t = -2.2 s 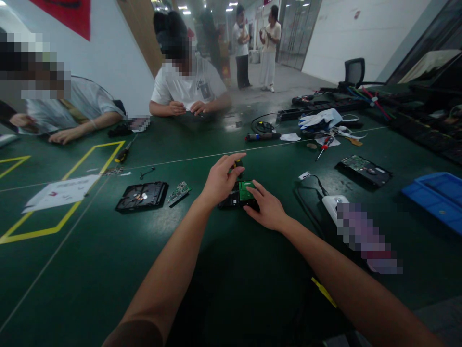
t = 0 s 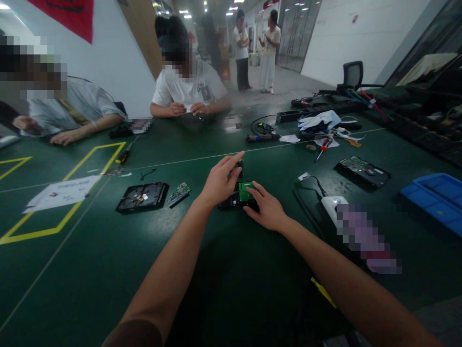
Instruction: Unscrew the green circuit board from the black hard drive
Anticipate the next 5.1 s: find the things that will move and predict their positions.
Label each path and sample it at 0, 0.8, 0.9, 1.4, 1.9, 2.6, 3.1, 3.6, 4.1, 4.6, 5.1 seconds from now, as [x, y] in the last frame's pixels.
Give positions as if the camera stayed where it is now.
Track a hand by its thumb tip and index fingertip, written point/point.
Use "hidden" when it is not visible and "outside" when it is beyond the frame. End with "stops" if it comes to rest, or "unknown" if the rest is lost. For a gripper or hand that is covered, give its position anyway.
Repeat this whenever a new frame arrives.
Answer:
left hand: [240, 168]/[247, 152] [239, 169]/[247, 152] [241, 170]/[247, 156] [242, 171]/[247, 158] [244, 167]/[246, 162] [241, 164]/[243, 162] [240, 164]/[242, 159] [242, 166]/[241, 163] [238, 162]/[245, 159] [243, 165]/[239, 161] [244, 165]/[245, 165]

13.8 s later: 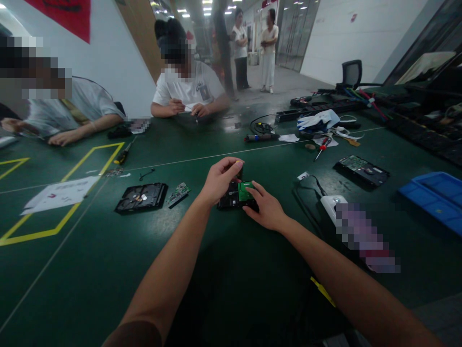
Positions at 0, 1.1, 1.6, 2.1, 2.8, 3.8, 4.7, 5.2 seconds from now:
left hand: [242, 163]/[244, 164] [237, 162]/[242, 161] [246, 166]/[244, 167] [249, 170]/[244, 165] [237, 160]/[241, 163] [241, 163]/[245, 162] [236, 161]/[238, 161] [235, 162]/[242, 162]

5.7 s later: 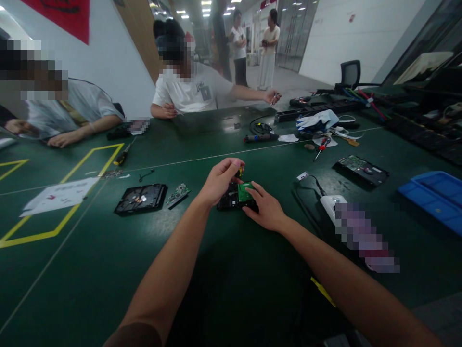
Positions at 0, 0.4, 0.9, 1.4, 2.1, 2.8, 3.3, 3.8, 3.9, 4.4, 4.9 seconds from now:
left hand: [240, 162]/[245, 165] [239, 162]/[244, 163] [242, 162]/[243, 165] [242, 163]/[246, 163] [244, 166]/[246, 161] [243, 164]/[243, 159] [242, 165]/[239, 163] [241, 162]/[243, 163] [242, 164]/[240, 165] [237, 162]/[243, 163] [246, 169]/[237, 170]

